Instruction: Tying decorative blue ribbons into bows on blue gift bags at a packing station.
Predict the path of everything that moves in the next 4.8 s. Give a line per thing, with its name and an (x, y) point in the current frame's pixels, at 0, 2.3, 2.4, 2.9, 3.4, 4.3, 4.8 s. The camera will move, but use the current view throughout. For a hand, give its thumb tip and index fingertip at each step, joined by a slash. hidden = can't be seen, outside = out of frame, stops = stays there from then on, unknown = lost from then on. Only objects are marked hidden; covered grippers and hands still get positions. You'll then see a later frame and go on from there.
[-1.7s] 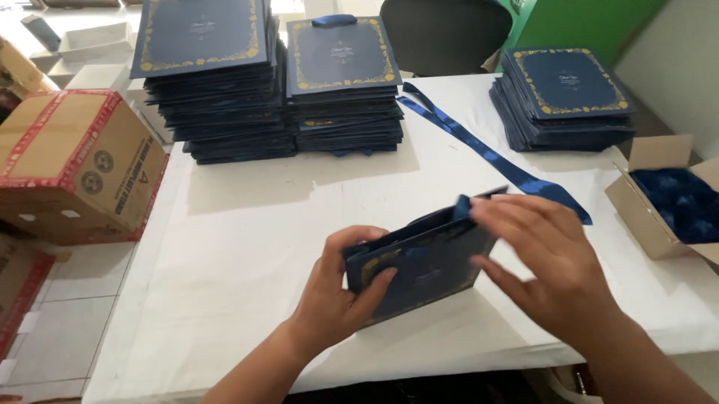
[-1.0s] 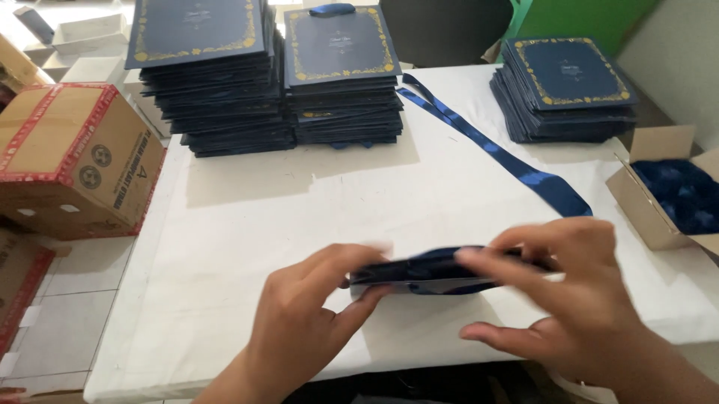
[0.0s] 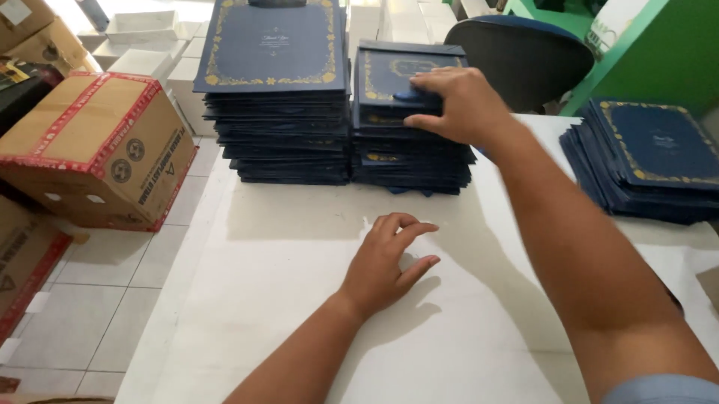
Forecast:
navy gift bag with gold border: (411, 76) (482, 19) (463, 17) (421, 70) (439, 87) stops
navy gift bag with gold border: (661, 143) (661, 143) (661, 143) (661, 143) (704, 162) (468, 325) (439, 340)
left hand: (436, 258)/(434, 229) (436, 271)/(435, 250) (437, 272)/(436, 250) (435, 270)/(435, 253) (436, 278)/(439, 261) (446, 276)/(446, 259) (438, 352)/(455, 291)
right hand: (407, 123)/(413, 79) outside (519, 11)/(535, 9) (473, 82)/(471, 104) (575, 156)/(596, 143) outside/(441, 379) (577, 219)/(573, 217)

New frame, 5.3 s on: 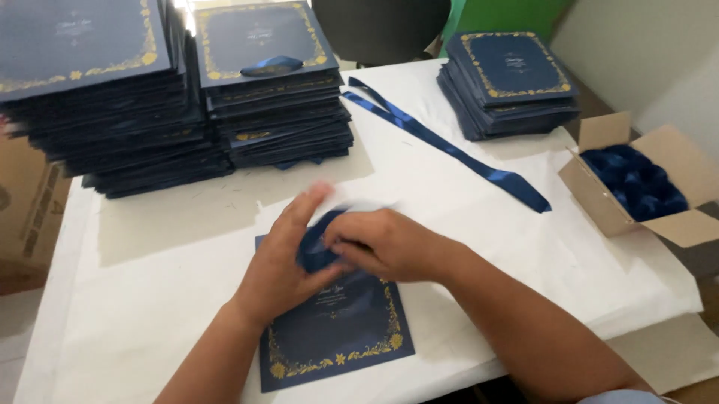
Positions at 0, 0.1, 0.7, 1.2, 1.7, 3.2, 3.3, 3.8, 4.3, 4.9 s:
navy gift bag with gold border: (333, 305) (333, 305) (333, 305) (333, 305) (333, 305) (333, 305) (333, 305) (333, 305) (333, 305) (334, 334)
blue satin ribbon: (320, 238) (325, 232) (418, 179) (416, 188) (414, 189) (417, 190) (418, 190) (418, 207) (424, 202) (425, 201)
left hand: (347, 268)/(325, 188) (335, 251)/(329, 223) (336, 239)/(331, 238) (327, 226)/(326, 243) (328, 226)/(330, 219) (334, 240)/(339, 234) (336, 242)/(340, 237) (328, 239)/(332, 231) (336, 229)/(335, 211) (316, 266)/(322, 254)
right hand: (330, 247)/(331, 248) (359, 220)/(346, 210) (338, 230)/(320, 199) (334, 239)/(334, 222) (335, 228)/(333, 216) (340, 239)/(345, 241) (338, 238)/(344, 238) (337, 231)/(340, 235) (341, 230)/(343, 234) (339, 253)/(347, 254)

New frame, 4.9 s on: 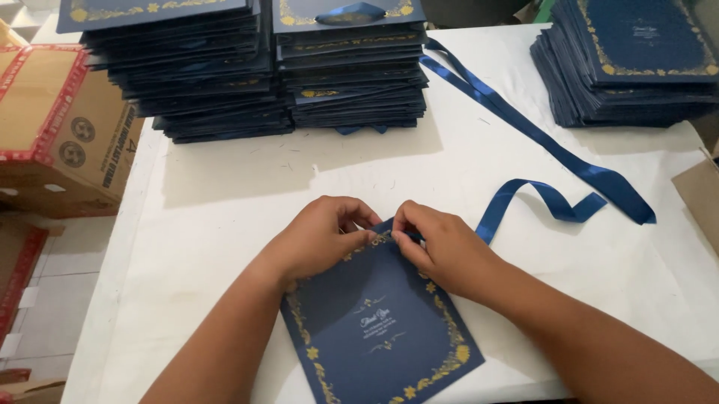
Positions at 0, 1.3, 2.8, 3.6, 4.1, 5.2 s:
navy gift bag with gold border: (379, 320) (396, 326) (391, 316) (438, 314) (466, 325) (466, 325)
blue satin ribbon: (506, 193) (507, 192) (460, 175) (334, 182) (399, 210) (438, 215)
left hand: (369, 246)/(377, 233) (365, 236)/(393, 234) (399, 236)/(396, 220) (244, 124)/(246, 110) (382, 194)/(378, 185) (388, 207)/(390, 195)
right hand: (396, 236)/(403, 238) (394, 249)/(401, 249) (388, 220)/(378, 214) (416, 266)/(410, 207) (418, 208)/(420, 151) (402, 209)/(402, 204)

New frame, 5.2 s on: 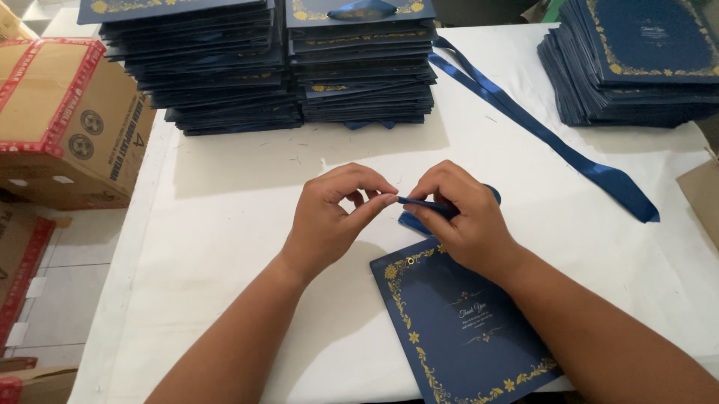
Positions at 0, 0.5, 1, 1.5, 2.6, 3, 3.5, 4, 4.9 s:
navy gift bag with gold border: (470, 315) (470, 315) (470, 315) (470, 315) (459, 301) (451, 296) (448, 291) (443, 290) (416, 310)
blue satin ribbon: (444, 206) (475, 181) (475, 181) (475, 180) (474, 183) (462, 186) (464, 191) (467, 195) (410, 221)
left hand: (395, 197)/(397, 186) (398, 202)/(399, 187) (395, 204)/(403, 196) (391, 211)/(401, 203) (389, 253)/(390, 251) (396, 244)/(389, 241) (389, 236)/(391, 240) (382, 252)/(395, 242) (356, 198)/(326, 220)
right hand: (408, 200)/(409, 196) (410, 200)/(406, 198) (408, 201)/(406, 200) (409, 204)/(409, 198) (416, 245)/(419, 244) (407, 241)/(416, 246) (407, 248)/(412, 247) (400, 253)/(407, 255) (466, 143)/(467, 145)

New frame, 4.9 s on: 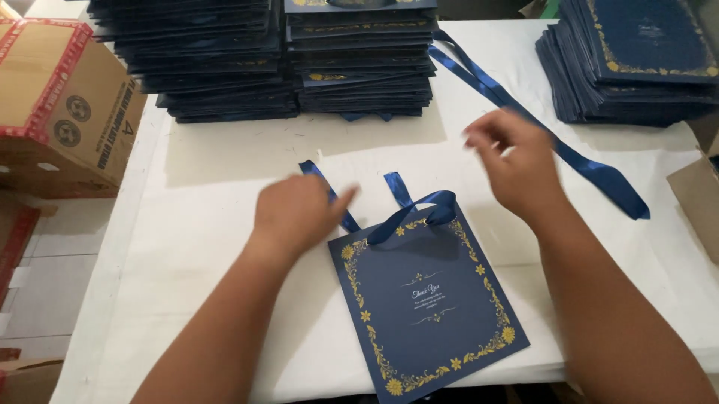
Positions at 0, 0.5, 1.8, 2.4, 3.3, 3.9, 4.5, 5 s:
blue satin ribbon: (407, 213) (402, 229) (386, 229) (385, 228) (384, 234) (377, 227) (369, 234) (387, 226)
left hand: (353, 189)/(322, 211) (347, 200)/(337, 205) (346, 193)/(338, 196) (357, 153)/(351, 150) (361, 256)/(359, 233) (368, 240)/(355, 237) (348, 182)/(320, 199) (343, 148)/(338, 145)
right hand: (465, 135)/(466, 137) (409, 188)/(419, 195) (401, 177)/(412, 180) (388, 152)/(396, 149) (397, 256)/(396, 227) (389, 235)/(390, 227) (378, 234)/(382, 231) (394, 160)/(416, 159)

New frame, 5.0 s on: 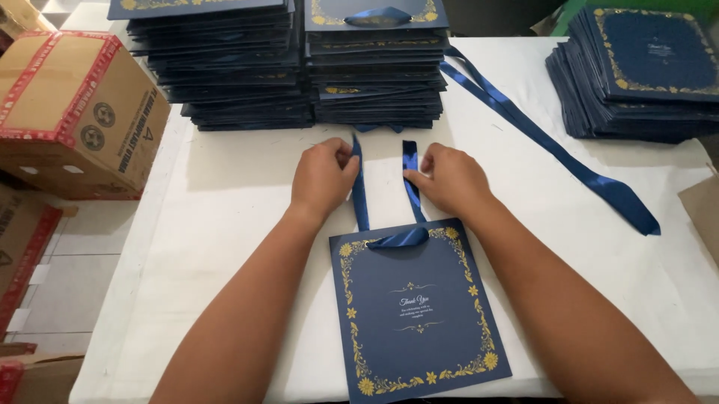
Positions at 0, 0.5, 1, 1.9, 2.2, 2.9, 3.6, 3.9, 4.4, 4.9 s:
navy gift bag with gold border: (416, 307) (416, 307) (416, 307) (416, 307) (416, 307) (416, 307) (416, 307) (410, 281) (414, 239) (405, 256)
blue satin ribbon: (397, 237) (398, 234) (392, 196) (397, 193) (397, 193) (394, 193) (385, 192) (374, 163) (385, 157) (369, 178)
left hand: (357, 160)/(351, 157) (367, 148)/(368, 142) (377, 153)/(381, 148) (388, 148)/(386, 150) (372, 145)/(382, 144) (390, 156)/(397, 143) (374, 131)/(383, 133) (354, 117)/(361, 116) (376, 150)/(376, 154) (352, 180)/(358, 189)
right hand: (405, 173)/(426, 172) (388, 170)/(392, 144) (391, 155)/(388, 150) (394, 147)/(392, 151) (391, 147)/(392, 153) (385, 153)/(384, 160) (386, 164)/(395, 150) (386, 176)/(372, 188) (391, 159)/(384, 156) (369, 175)/(375, 185)

